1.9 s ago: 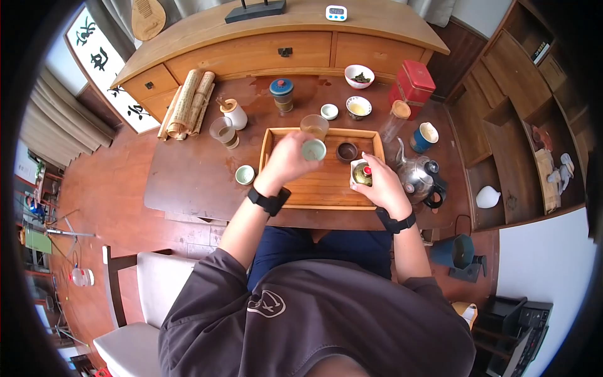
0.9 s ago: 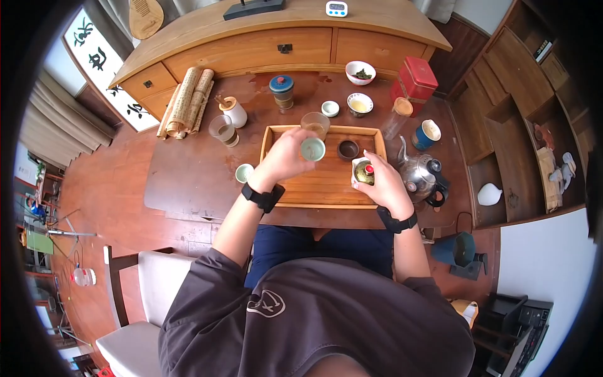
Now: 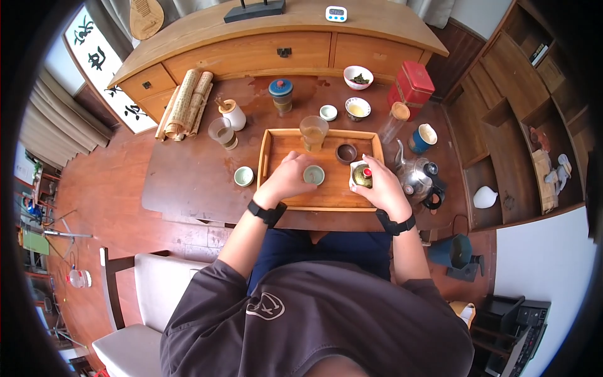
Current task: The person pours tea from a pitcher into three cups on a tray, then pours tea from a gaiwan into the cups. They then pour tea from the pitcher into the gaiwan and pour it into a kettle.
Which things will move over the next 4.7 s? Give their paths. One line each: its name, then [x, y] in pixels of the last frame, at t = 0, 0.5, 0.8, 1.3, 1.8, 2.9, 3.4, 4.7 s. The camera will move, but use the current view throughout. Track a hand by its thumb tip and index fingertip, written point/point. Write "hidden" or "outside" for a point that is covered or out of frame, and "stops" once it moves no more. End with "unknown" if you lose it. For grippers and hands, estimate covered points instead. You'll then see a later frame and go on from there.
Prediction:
small celadon teacup: [243, 176] [243, 176] [242, 175] [242, 168] [297, 118] [290, 174] stops
small celadon teacup: [328, 113] [328, 113] [324, 112] [325, 113] [327, 113] [331, 173] stops
left hand: [312, 188]/[312, 160] [244, 183]/[236, 160] [248, 189]/[240, 165] [248, 178]/[241, 162] [299, 128]/[296, 105] [291, 185]/[288, 166] [293, 188]/[290, 168] [285, 174]/[282, 163]
right hand: [354, 189]/[366, 157] [347, 132]/[347, 118] [329, 114]/[318, 104] [328, 121]/[323, 108] [327, 125]/[320, 96] [336, 176]/[328, 163] [333, 180]/[328, 168] [355, 175]/[370, 154]

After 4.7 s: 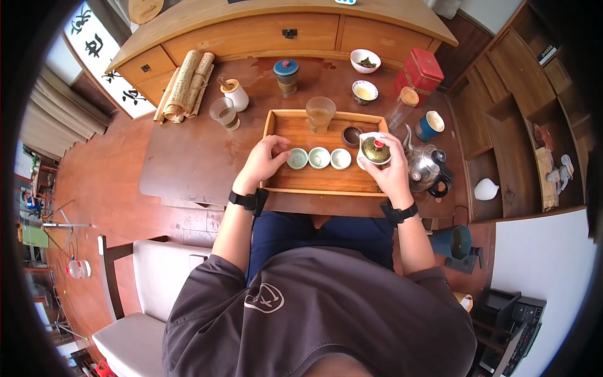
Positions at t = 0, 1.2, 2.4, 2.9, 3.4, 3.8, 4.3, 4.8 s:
gaiwan with red-knobbed lid: [375, 150] [315, 148] [355, 151] [358, 153] [372, 156] stops
right hand: [363, 159]/[380, 138] [318, 165]/[313, 141] [351, 165]/[354, 141] [355, 166]/[356, 143] [363, 165]/[376, 138] [365, 167]/[376, 138] [336, 165]/[336, 141] [316, 167]/[316, 144]

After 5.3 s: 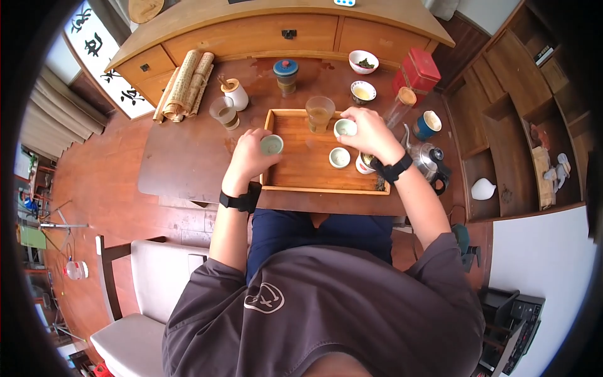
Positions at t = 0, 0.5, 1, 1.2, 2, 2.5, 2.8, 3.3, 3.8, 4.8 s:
small celadon teacup: [345, 128] [336, 95] [332, 99] [332, 98] [340, 100] [340, 100] [340, 100] [340, 100] [340, 100] [335, 98]
small celadon teacup: [271, 145] [245, 153] stops
small celadon teacup: [339, 157] [339, 157] [339, 157] [339, 157] [342, 158] [332, 138] [314, 101] [331, 105] [319, 151] [316, 153]
gaiwan with red-knobbed lid: [367, 162] [367, 162] [367, 162] [367, 162] [377, 159] [378, 156] [377, 157] stops
left hand: [277, 158]/[270, 138] [250, 163]/[240, 147] [253, 170]/[243, 152] [252, 167]/[242, 148] [343, 176]/[342, 147] [338, 152]/[333, 130] [316, 114]/[312, 91] [329, 117]/[334, 94] [318, 163]/[320, 142] [250, 171]/[245, 146]
right hand: [342, 137]/[345, 118] [336, 102]/[333, 87] [332, 109]/[327, 91] [337, 103]/[328, 90] [364, 168]/[377, 137] [364, 169]/[376, 139] [364, 170]/[376, 141] [364, 169]/[377, 140] [364, 169]/[377, 139] [341, 104]/[333, 89]

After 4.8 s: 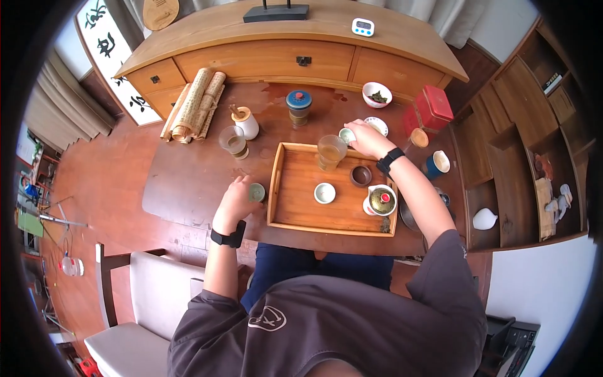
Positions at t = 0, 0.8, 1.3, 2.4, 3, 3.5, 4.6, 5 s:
small celadon teacup: [347, 136] [352, 128] [351, 145] [342, 196] stops
small celadon teacup: [255, 192] [301, 138] [326, 143] [304, 191] stops
gaiwan with red-knobbed lid: [381, 201] [381, 201] [381, 201] [381, 201] [381, 201] [382, 200] [327, 189] [325, 188]
left hand: [258, 206]/[254, 179] [303, 150]/[302, 126] [325, 156]/[327, 131] [301, 202]/[304, 182] [302, 193]/[297, 169] [295, 178]/[294, 171] [291, 180]/[296, 176] [290, 181]/[297, 178]
right hand: [352, 141]/[345, 125] [350, 141]/[351, 122] [351, 157]/[349, 127] [347, 194]/[341, 190] [366, 205]/[376, 177] [367, 210]/[388, 186] [324, 203]/[322, 182] [322, 203]/[319, 181]

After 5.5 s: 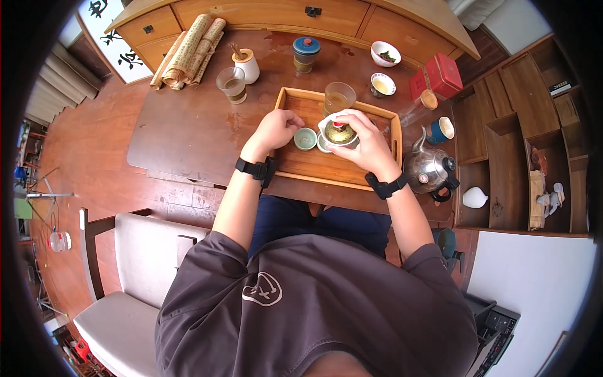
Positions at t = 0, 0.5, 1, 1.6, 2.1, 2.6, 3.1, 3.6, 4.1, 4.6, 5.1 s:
small celadon teacup: [305, 139] [305, 139] [305, 139] [305, 139] [305, 139] [305, 139] [306, 139] [306, 138] [272, 130] [249, 138] [252, 141]
small celadon teacup: [322, 143] [322, 143] [322, 143] [322, 143] [322, 143] [322, 143] [325, 143] [324, 142] [363, 121] [357, 86] [348, 88]
gaiwan with red-knobbed lid: [339, 132] [351, 137] [368, 137] [379, 143] [389, 153] stops
left hand: [291, 128]/[298, 125] [291, 129]/[298, 125] [291, 129]/[298, 124] [292, 129]/[299, 125] [292, 130]/[298, 125] [297, 128]/[300, 124] [309, 157]/[306, 129] [309, 153]/[306, 130] [281, 145]/[271, 122] [254, 151]/[248, 130] [254, 153]/[251, 131]
right hand: [333, 147]/[336, 121] [344, 152]/[345, 129] [359, 150]/[366, 126] [370, 155]/[377, 131] [377, 161]/[394, 138] [378, 166]/[393, 134] [324, 155]/[323, 131] [324, 152]/[325, 129] [361, 132]/[363, 108] [359, 94]/[356, 78] [351, 94]/[346, 80]

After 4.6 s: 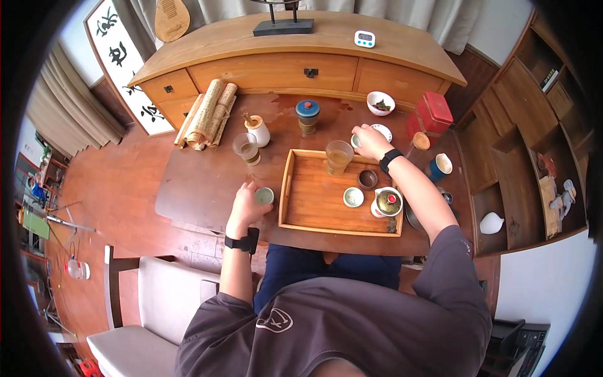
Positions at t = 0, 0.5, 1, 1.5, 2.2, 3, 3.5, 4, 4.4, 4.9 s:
small celadon teacup: [353, 197] [353, 197] [353, 197] [353, 197] [353, 197] [353, 197] [353, 197] [354, 197] [349, 180] [338, 145]
left hand: [269, 207]/[263, 189] [270, 209]/[265, 190] [271, 199]/[263, 179] [315, 209]/[313, 196] [307, 202]/[305, 196] [308, 201]/[308, 196] [353, 203]/[346, 181] [354, 211]/[356, 187] [353, 193]/[347, 173] [338, 159]/[340, 136]
right hand: [358, 147]/[354, 133] [352, 148]/[346, 136] [369, 168]/[371, 155] [374, 207]/[383, 186] stops

